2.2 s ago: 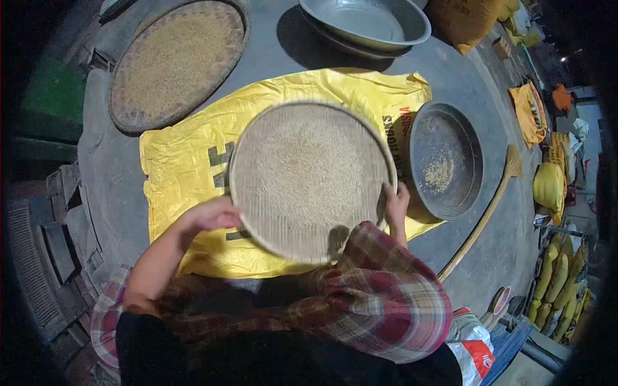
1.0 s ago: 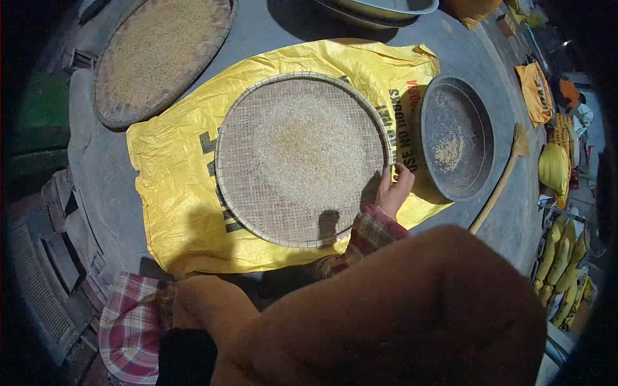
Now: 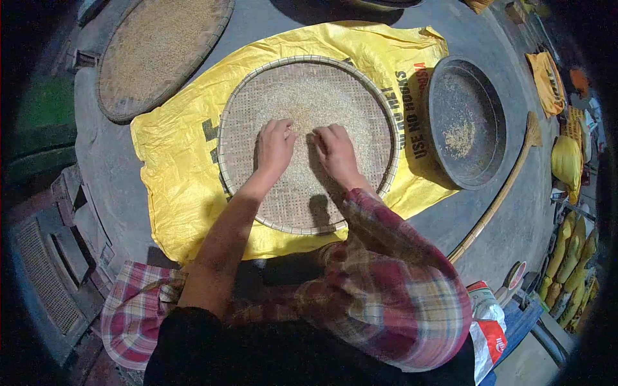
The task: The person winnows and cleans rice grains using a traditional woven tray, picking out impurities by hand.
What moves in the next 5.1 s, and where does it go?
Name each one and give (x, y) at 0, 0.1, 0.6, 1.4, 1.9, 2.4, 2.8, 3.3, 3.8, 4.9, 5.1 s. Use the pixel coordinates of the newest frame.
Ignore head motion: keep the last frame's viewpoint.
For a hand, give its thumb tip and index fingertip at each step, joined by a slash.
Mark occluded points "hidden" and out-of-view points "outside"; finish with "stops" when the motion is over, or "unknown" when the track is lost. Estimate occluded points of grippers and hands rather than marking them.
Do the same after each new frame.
left hand: (294, 131)/(290, 125) (294, 131)/(290, 124) (282, 126)/(283, 123) (288, 129)/(283, 124) (286, 137)/(280, 131) (294, 135)/(287, 130) (293, 114)/(286, 107) (293, 120)/(290, 120) (292, 136)/(289, 131) (301, 110)/(293, 108) (292, 116)/(286, 115)
right hand: (317, 141)/(319, 132) (311, 136)/(312, 126) (304, 124)/(306, 120) (307, 118)/(308, 116) (302, 133)/(303, 128) (310, 130)/(310, 127) (310, 112)/(313, 111) (309, 114)/(312, 112) (301, 124)/(301, 121) (320, 107)/(319, 104) (312, 112)/(313, 109)

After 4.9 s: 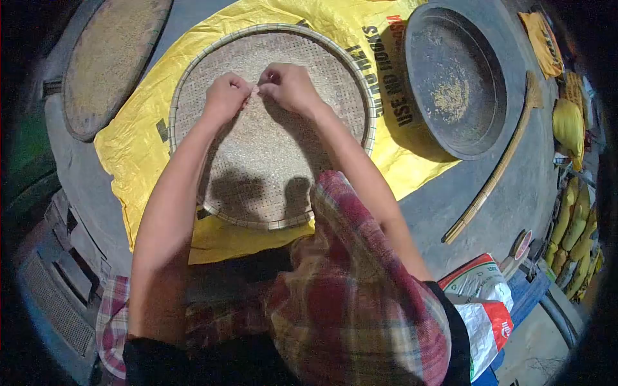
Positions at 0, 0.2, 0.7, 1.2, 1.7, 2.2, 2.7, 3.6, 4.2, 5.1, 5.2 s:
left hand: (251, 89)/(243, 88) (242, 97)/(236, 97) (241, 106)/(234, 102) (241, 123)/(236, 119) (243, 116)/(236, 112) (247, 128)/(240, 126) (243, 130)/(240, 128) (226, 117)/(226, 115) (225, 114)/(222, 116) (234, 127)/(232, 128) (233, 132)/(230, 132)
right hand: (270, 82)/(270, 78) (262, 88)/(264, 85) (255, 96)/(255, 92) (254, 113)/(255, 107) (257, 105)/(258, 100) (256, 118)/(259, 114) (258, 121)/(262, 117) (257, 107)/(258, 106) (247, 86)/(248, 82) (251, 116)/(254, 112) (250, 118)/(252, 113)

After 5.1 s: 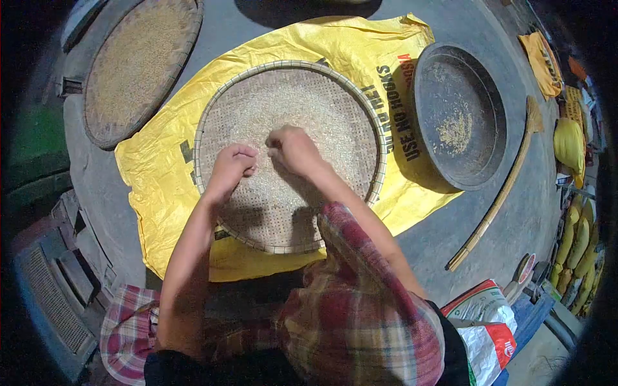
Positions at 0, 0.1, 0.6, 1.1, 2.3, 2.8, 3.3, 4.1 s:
left hand: (258, 156)/(256, 157) (257, 161)/(253, 160) (254, 140)/(250, 139) (260, 154)/(257, 159) (269, 151)/(265, 148) (271, 126)/(268, 123) (263, 159)/(258, 156) (261, 161)/(257, 160)
right hand: (274, 147)/(277, 143) (273, 149)/(276, 145) (273, 145)/(273, 143) (280, 136)/(283, 134) (283, 146)/(284, 142) (281, 130)/(285, 125) (285, 144)/(285, 142) (458, 117)/(453, 110)

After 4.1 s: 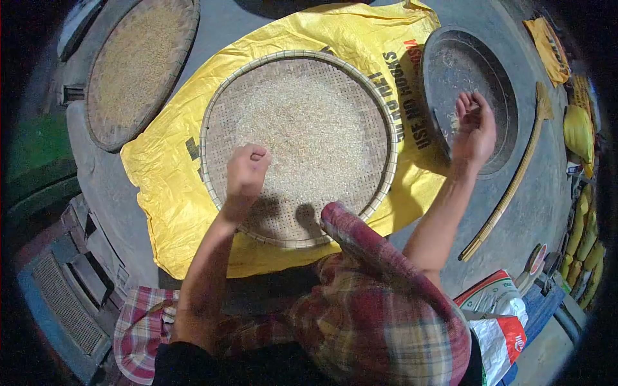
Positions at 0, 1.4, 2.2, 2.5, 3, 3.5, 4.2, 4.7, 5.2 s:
left hand: (268, 155)/(264, 154) (277, 149)/(277, 147) (264, 195)/(264, 188) (252, 186)/(254, 182) (138, 303)/(129, 288) (121, 295)/(124, 275) unknown
right hand: (469, 104)/(464, 97) (295, 152)/(296, 150) (334, 217)/(334, 213) (386, 257)/(386, 247) (472, 348)/(468, 314) (481, 346)/(468, 333) outside (490, 375)/(481, 375) (560, 307)/(554, 301)

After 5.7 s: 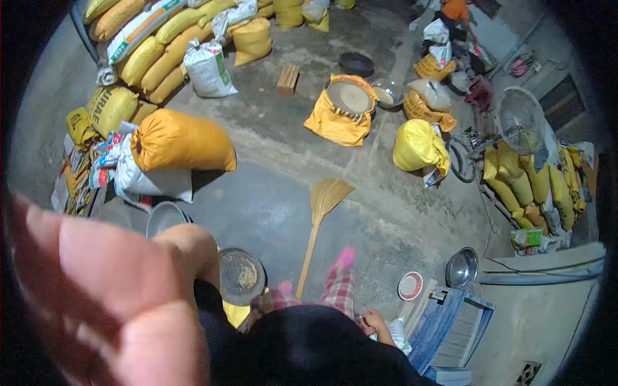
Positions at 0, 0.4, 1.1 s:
right hand: (364, 312)/(364, 313) (414, 259)/(415, 265) (423, 160)/(425, 164)

